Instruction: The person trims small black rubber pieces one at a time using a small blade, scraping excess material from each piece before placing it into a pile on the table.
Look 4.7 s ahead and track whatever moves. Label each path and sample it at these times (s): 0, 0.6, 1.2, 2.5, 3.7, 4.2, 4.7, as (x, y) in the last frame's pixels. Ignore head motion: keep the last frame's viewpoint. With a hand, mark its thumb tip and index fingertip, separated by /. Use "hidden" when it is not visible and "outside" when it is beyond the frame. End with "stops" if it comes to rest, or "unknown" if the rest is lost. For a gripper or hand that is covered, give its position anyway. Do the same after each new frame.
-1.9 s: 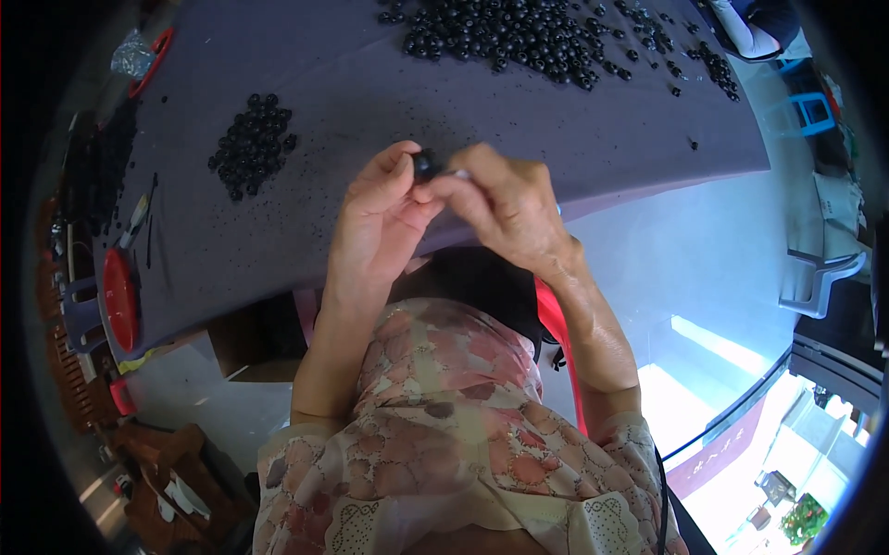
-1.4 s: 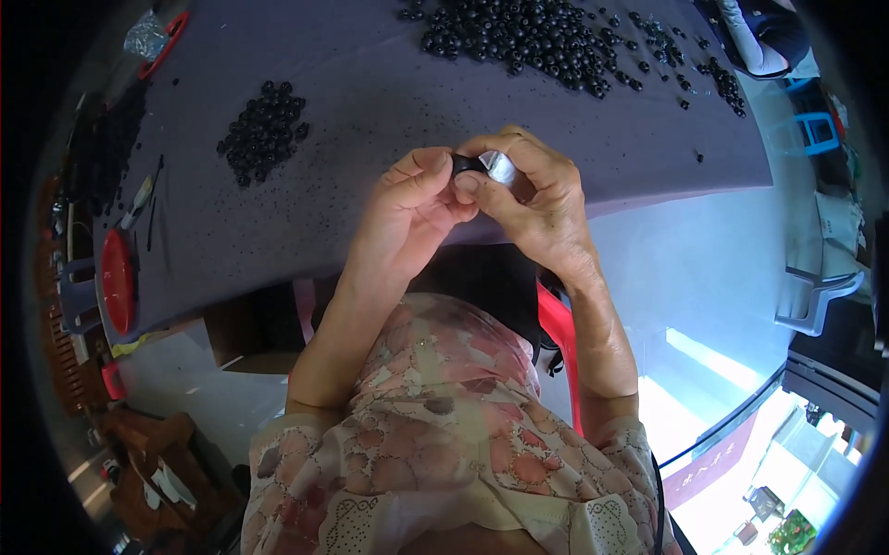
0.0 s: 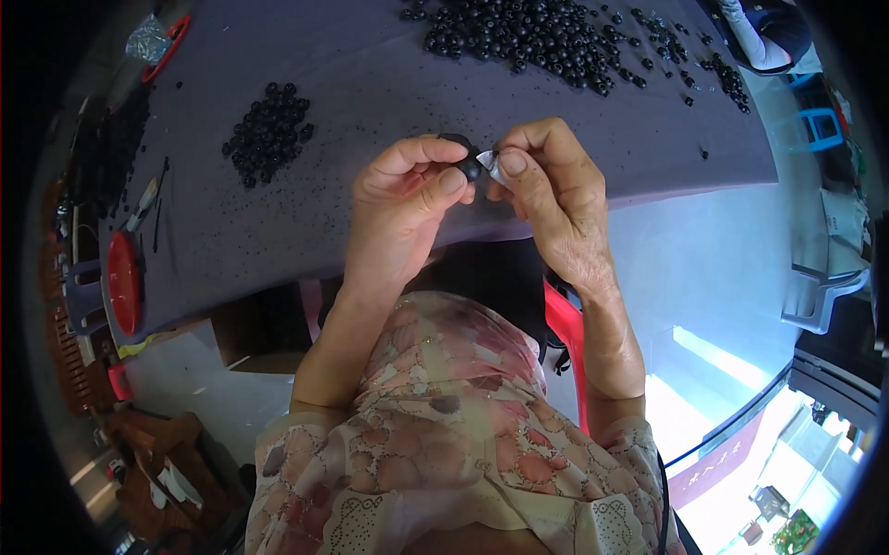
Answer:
small knife with blue and white handle: (495, 166) (480, 167) (483, 175) (488, 158) (515, 172) (526, 175) (551, 188)
small black rubber piece: (468, 168) (468, 168) (457, 159) (463, 151) (487, 164) (438, 137) hidden
left hand: (458, 180)/(456, 149) (460, 179)/(458, 148) (444, 172)/(438, 146) (444, 161)/(445, 137) (466, 159)/(470, 152) (417, 139)/(420, 130) (251, 114)/(244, 113)
right hand: (509, 152)/(507, 154) (498, 162)/(501, 166) (473, 175)/(484, 176) (485, 160)/(487, 162) (484, 169)/(487, 156) (499, 161)/(509, 163) (525, 126)/(530, 137)

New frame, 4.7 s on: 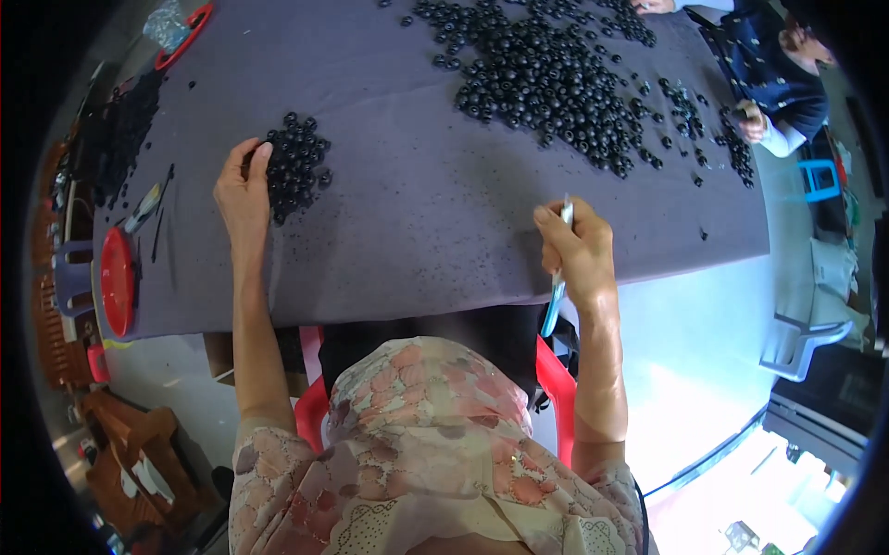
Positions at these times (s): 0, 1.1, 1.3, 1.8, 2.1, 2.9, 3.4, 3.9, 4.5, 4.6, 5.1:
small knife with blue and white handle: (560, 271) (523, 283) (533, 292) (530, 295) (521, 304) (552, 291) (526, 305) (504, 267) (497, 259) (505, 263) (504, 275)
small black rubber piece: hidden (477, 235) (459, 225) (489, 255) (479, 259) (500, 254) (480, 258) (486, 268) (484, 262) (478, 260) (475, 261)
left hand: (267, 146)/(259, 142) (482, 246)/(483, 219) (465, 237)/(465, 218) (488, 266)/(489, 247) (480, 270)/(480, 250) (494, 272)/(496, 239) (476, 276)/(481, 241) (479, 285)/(470, 253) (478, 276)/(470, 245) (475, 275)/(468, 245) (467, 274)/(458, 243)
right hand: (545, 208)/(547, 217) (491, 229)/(499, 233) (526, 232)/(513, 217) (511, 232)/(505, 232) (492, 250)/(492, 250) (502, 265)/(520, 255) (525, 253)/(507, 245) (517, 268)/(513, 262) (505, 269)/(507, 266) (499, 274)/(505, 268) (496, 275)/(504, 273)

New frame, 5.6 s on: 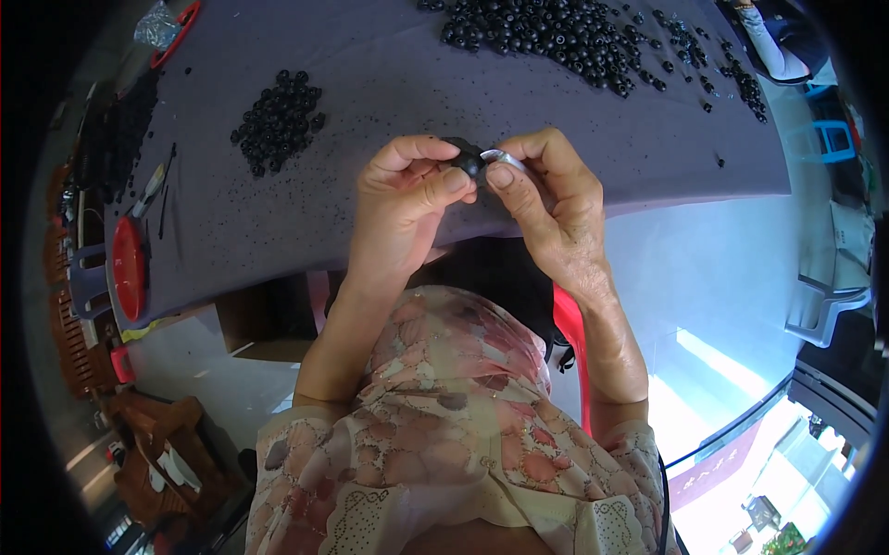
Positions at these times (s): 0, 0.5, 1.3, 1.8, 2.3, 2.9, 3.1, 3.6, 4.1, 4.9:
small knife with blue and white handle: (506, 161) (506, 165) (498, 150) (534, 179) (551, 176) (511, 55) (508, 64) (485, 184) (569, 190) (504, 172)
small black rubber piece: (468, 164) (469, 162) (465, 152) (490, 167) hidden hidden hidden hidden hidden hidden
small black rubber piece: hidden hidden hidden hidden hidden hidden hidden (459, 163) (500, 165) (486, 175)
left hand: (459, 178)/(447, 145) (463, 178)/(451, 149) (457, 161)/(458, 130) (477, 170)/(487, 147) (303, 118)/(300, 104) (378, 162)/(381, 149) (407, 157)/(413, 146) (450, 172)/(456, 149) (479, 170)/(492, 153) (461, 175)/(467, 157)
right hand: (496, 170)/(501, 162) (490, 171)/(503, 168) (490, 160)/(489, 145) (496, 176)/(496, 158) (513, 145)/(520, 145) (510, 57)/(519, 52) (496, 70)/(506, 62) (477, 178)/(467, 153) (508, 171)/(513, 163) (520, 169)/(519, 165)

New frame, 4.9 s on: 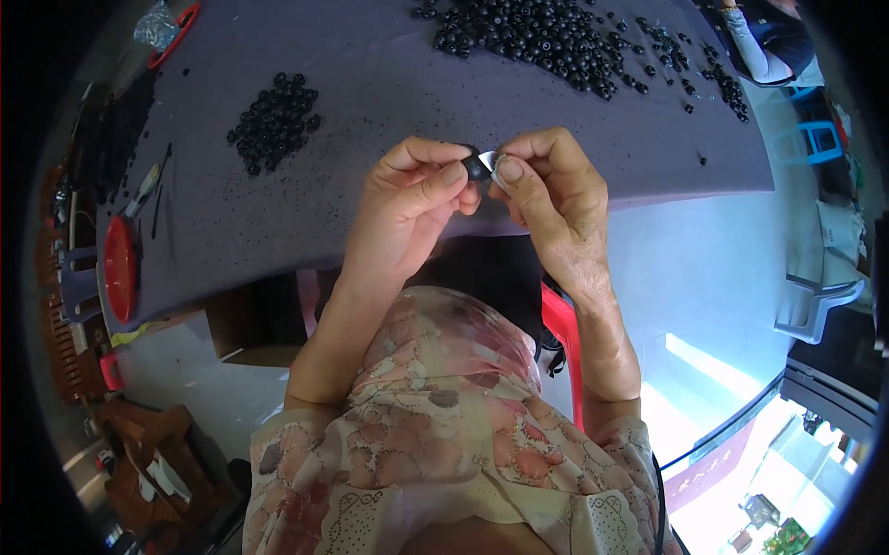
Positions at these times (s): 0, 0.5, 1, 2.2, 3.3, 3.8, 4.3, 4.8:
small knife with blue and white handle: (493, 165) (488, 163) (504, 172) (504, 167) (557, 171) (482, 152) (519, 165) (483, 160)
small black rubber piece: (476, 168) (474, 168) (474, 162) (475, 165) (416, 112) (450, 131) (466, 150) (473, 169)
left hand: (452, 168)/(458, 151) (453, 171)/(460, 154) (450, 163)/(459, 148) (453, 164)/(462, 150) (399, 119)/(406, 101) (429, 133)/(435, 123) (442, 148)/(449, 137) (445, 163)/(457, 149)
right hand: (508, 162)/(507, 158) (491, 176)/(496, 171) (491, 175)/(499, 168) (486, 180)/(497, 167) (520, 119)/(522, 110) (464, 148)/(458, 128) (484, 165)/(500, 144) (498, 157)/(498, 154)

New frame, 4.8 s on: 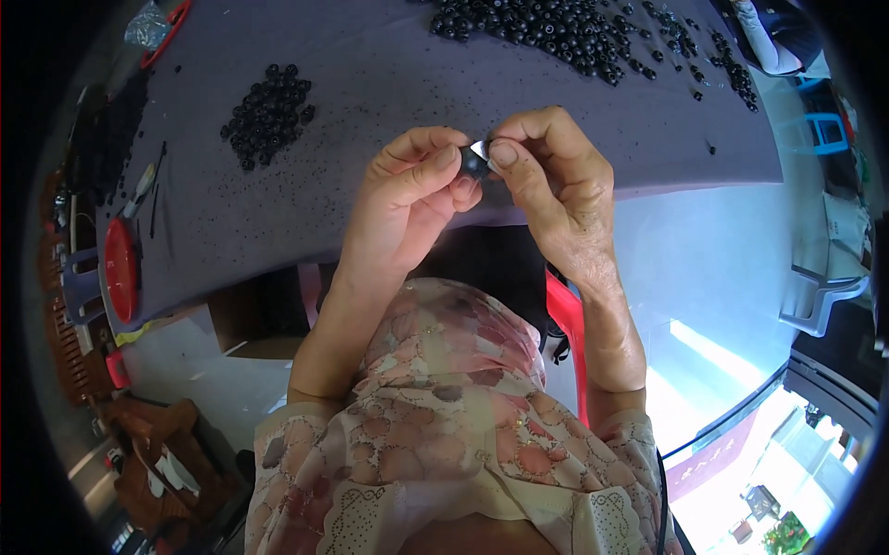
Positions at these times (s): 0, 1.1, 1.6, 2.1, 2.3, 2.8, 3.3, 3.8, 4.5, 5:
small knife with blue and white handle: (485, 151) (501, 155) (493, 159) (502, 146) (494, 148) (528, 159) (525, 176) (516, 172) (497, 160) (474, 31)
small black rubber piece: (474, 161) (467, 155) (468, 152) (471, 150) (468, 150) (482, 151) (479, 149) (475, 148) (425, 110) hidden
left hand: (444, 154)/(457, 140) (434, 147)/(455, 137) (443, 147)/(457, 135) (446, 142)/(463, 132) (449, 142)/(463, 133) (462, 141)/(469, 133) (461, 145)/(469, 138) (457, 147)/(464, 142) (411, 121)/(410, 108) (297, 105)/(299, 98)
right hand: (501, 149)/(501, 145) (477, 176)/(490, 147) (474, 169)/(483, 153) (481, 166)/(492, 139) (479, 164)/(490, 143) (485, 164)/(496, 133) (487, 163)/(490, 149) (488, 165)/(488, 157) (480, 156)/(487, 153) (473, 38)/(479, 22)

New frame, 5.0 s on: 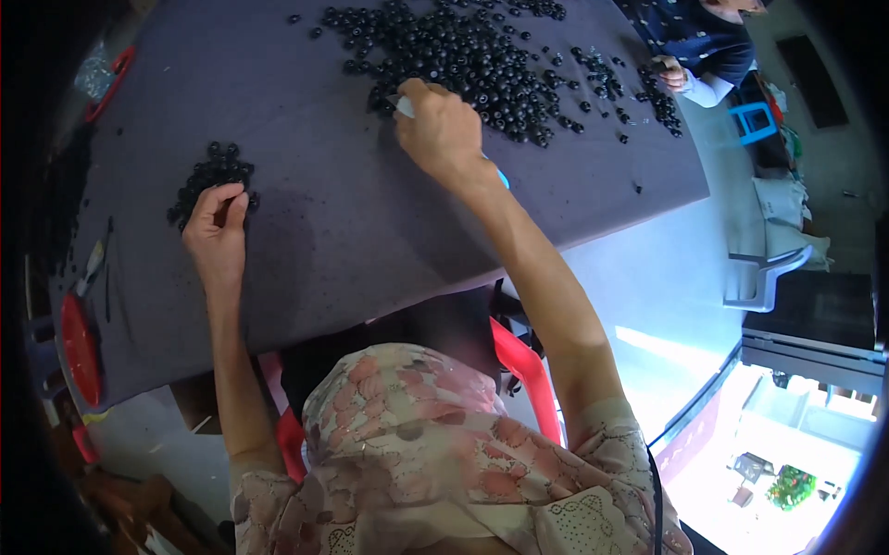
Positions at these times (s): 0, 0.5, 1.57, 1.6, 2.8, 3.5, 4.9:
small knife with blue and white handle: (407, 107) (437, 97) (491, 269) (492, 266) (441, 252) (450, 255) (450, 247)
small black rubber piece: hidden hidden (440, 243) (442, 242) (429, 258) (423, 254) (425, 245)
left hand: (241, 195)/(242, 186) (242, 195)/(239, 186) (442, 261)/(447, 223) (441, 262)/(449, 226) (425, 267)/(415, 226) (412, 263)/(411, 239) (410, 255)/(413, 226)
right hand: (407, 115)/(412, 97) (421, 104)/(429, 97) (447, 260)/(457, 242) (446, 261)/(456, 244) (454, 255)/(450, 245) (437, 270)/(446, 251) (437, 260)/(443, 241)

